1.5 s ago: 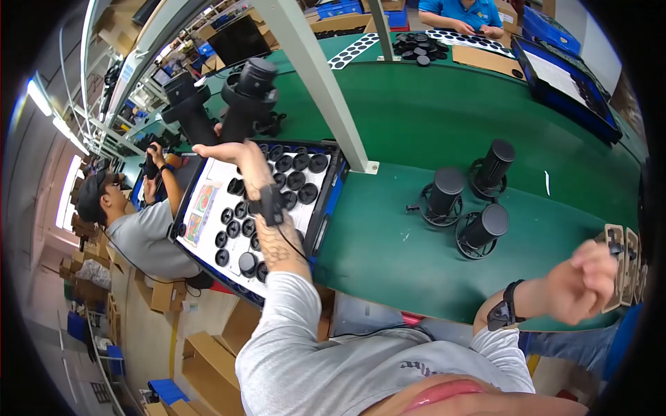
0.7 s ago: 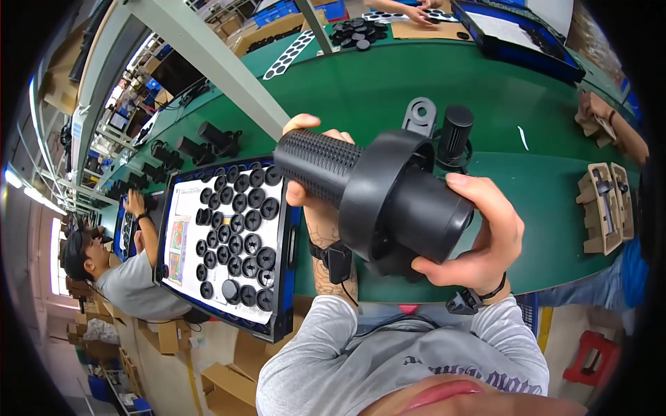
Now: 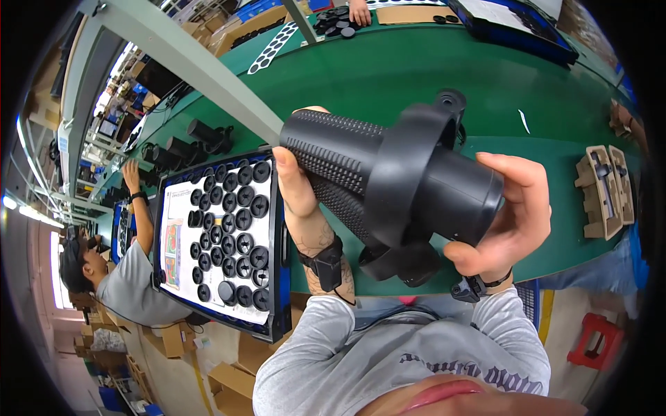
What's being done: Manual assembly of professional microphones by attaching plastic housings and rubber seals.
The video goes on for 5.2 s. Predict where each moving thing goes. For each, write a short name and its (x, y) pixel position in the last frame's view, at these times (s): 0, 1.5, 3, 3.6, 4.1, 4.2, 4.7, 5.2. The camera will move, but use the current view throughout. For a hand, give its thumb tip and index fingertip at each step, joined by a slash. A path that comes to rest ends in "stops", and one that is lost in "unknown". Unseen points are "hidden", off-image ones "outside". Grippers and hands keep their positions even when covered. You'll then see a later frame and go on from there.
black microphone with shock mount: (395, 175) (368, 191) (283, 91) (285, 94) (298, 90) (298, 91) (276, 104) (241, 142)
black microphone with shock mount: (375, 237) (373, 265) (373, 182) (366, 199) (372, 204) (372, 204) (370, 214) (358, 216)
left hand: (264, 152)/(325, 113) (257, 145)/(323, 104) (224, 165)/(244, 114) (221, 152)/(259, 110) (233, 152)/(268, 110) (235, 148)/(270, 108) (233, 154)/(273, 115) (267, 144)/(295, 105)
right hand: (426, 246)/(488, 152) (425, 247)/(404, 267) (422, 227)/(436, 158) (425, 248)/(406, 246) (431, 246)/(398, 265) (431, 250)/(398, 269) (405, 273)/(394, 285) (384, 290)/(365, 302)

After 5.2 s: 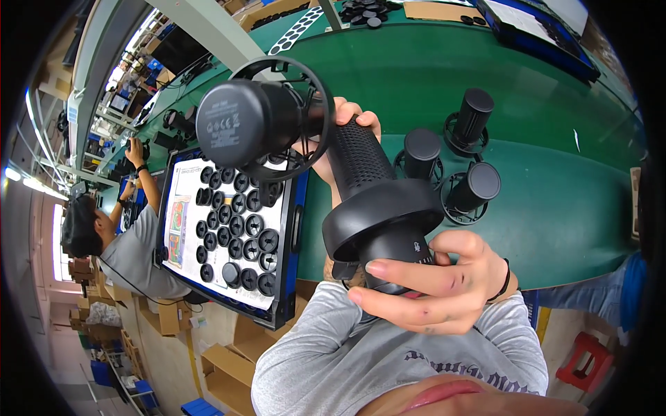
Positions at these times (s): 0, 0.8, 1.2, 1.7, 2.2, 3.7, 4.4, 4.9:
black microphone with shock mount: (260, 121) (245, 136) (233, 146) (224, 146) (582, 196) (556, 185) hidden hidden
black microphone with shock mount: (377, 208) (313, 207) (291, 208) (369, 222) (509, 254) (524, 222) hidden hidden
left hand: (288, 125)/(320, 88) (276, 146)/(291, 114) (247, 165)/(256, 134) (262, 169)/(285, 116) (594, 202)/(575, 144) (227, 70)/(225, 57) (267, 85)/(259, 77) (160, 101)/(159, 115)
right hand: (402, 287)/(381, 297) (574, 264)/(576, 258) (577, 261)/(579, 253) (597, 300)/(596, 296) (601, 339)/(595, 338) (613, 318)/(602, 317) (615, 294)/(605, 294) (614, 287)/(605, 290)

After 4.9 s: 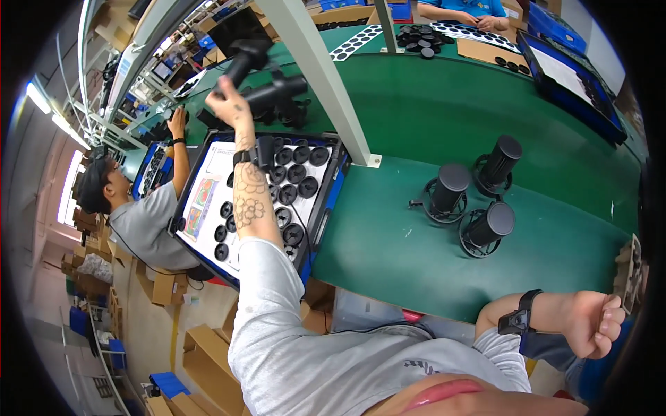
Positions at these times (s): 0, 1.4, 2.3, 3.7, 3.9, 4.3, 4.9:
black microphone with shock mount: (243, 62) (471, 178) (467, 195) (446, 200) (447, 199) (449, 205) (444, 185)
black microphone with shock mount: (276, 95) (418, 240) (417, 255) (418, 223) (422, 226) (418, 225) (414, 225)
left hand: (228, 73)/(221, 86) (402, 127)/(426, 101) (406, 119)/(447, 125) (439, 229)/(437, 132) (442, 227)/(436, 131) (446, 258)/(442, 149) (438, 207)/(426, 129)
right hand: (600, 338)/(592, 340) (471, 235)/(514, 209) (465, 253)/(505, 221) (479, 226)/(489, 234) (490, 226)/(486, 242) (586, 186)/(559, 120) (565, 220)/(534, 179)

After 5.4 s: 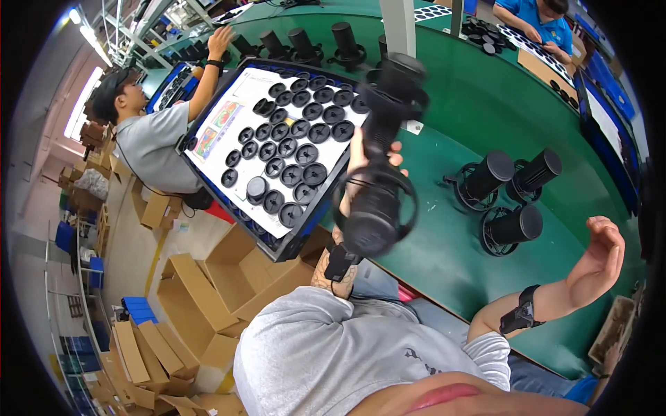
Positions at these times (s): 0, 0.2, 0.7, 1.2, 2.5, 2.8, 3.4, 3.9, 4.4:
black microphone with shock mount: (390, 102) (329, 106) (362, 88) stops
black microphone with shock mount: (375, 206) (311, 183) (513, 155) (529, 171) (538, 177) (532, 179) (521, 185) (521, 179) (520, 186)
left hand: (359, 127)/(397, 138) (319, 133)/(350, 124) (390, 52)/(418, 46) (448, 67)/(491, 85) (446, 112)/(464, 67) (449, 102)/(482, 66) (450, 112)/(493, 81) (447, 127)/(463, 74) (449, 130)/(464, 84)
right hand: (614, 253)/(605, 227) (613, 251)/(604, 227) (536, 235)/(559, 177) (528, 235)/(572, 201) (514, 247)/(587, 223) (520, 252)/(540, 245) (503, 267)/(511, 264) (476, 276)/(552, 239) (480, 267)/(559, 272)

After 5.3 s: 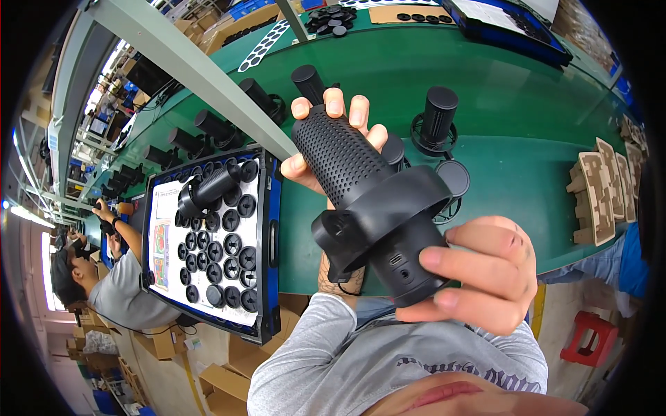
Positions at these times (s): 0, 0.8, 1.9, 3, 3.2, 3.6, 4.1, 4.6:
black microphone with shock mount: (373, 203) (325, 221) (525, 216) stops
black microphone with shock mount: (309, 84) (309, 84) hidden (342, 83) (333, 26) (299, 80) (372, 171) (371, 187)
black microphone with shock mount: (261, 101) (261, 101) (261, 101) (315, 104) (343, 75) (362, 176) (388, 260) (383, 271)
left hand: (301, 173)/(294, 115) (292, 163)/(286, 120) (391, 74)/(393, 39) (333, 72)/(310, 59) (304, 39)/(273, 39) (216, 145)/(242, 103) (260, 153)/(286, 91) (269, 132)/(302, 74)
right hand: (414, 282)/(446, 290) (534, 369)/(557, 360) (576, 373)/(510, 372) (567, 361)/(526, 362) (568, 363)/(509, 367) (516, 383)/(498, 382) (391, 264)/(459, 148) (407, 245)/(413, 210)

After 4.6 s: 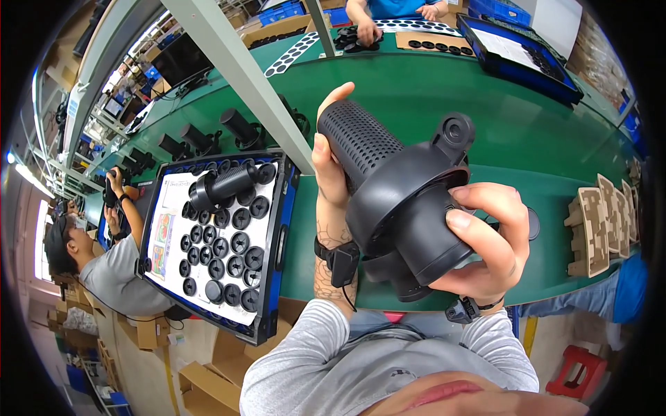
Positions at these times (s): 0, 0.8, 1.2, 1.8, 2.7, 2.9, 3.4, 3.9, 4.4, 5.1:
black microphone with shock mount: (398, 196) (405, 195) (398, 197) (405, 192) (324, 80) (334, 84) (334, 78) (337, 78) (261, 126) (276, 115)
black microphone with shock mount: (398, 276) (394, 273) (399, 274) (387, 268) (382, 173) (389, 181) (390, 192) (385, 200) (377, 208) (383, 208)
left hand: (310, 133)/(343, 86) (322, 130)/(370, 93) (305, 156)/(349, 102) (317, 151)/(322, 90) (258, 134)/(296, 95) (257, 137)/(296, 97) (261, 131)/(302, 100) (270, 127)/(312, 100) (246, 167)/(282, 123) (288, 137)/(319, 112)
right hand: (424, 252)/(441, 213) (433, 265)/(428, 264) (462, 290)/(470, 273) (441, 252)/(473, 235) (420, 249)/(456, 159) (417, 235)/(449, 162) (437, 241)/(436, 202) (424, 250)/(400, 260) (412, 267)/(432, 223) (406, 276)/(394, 281)

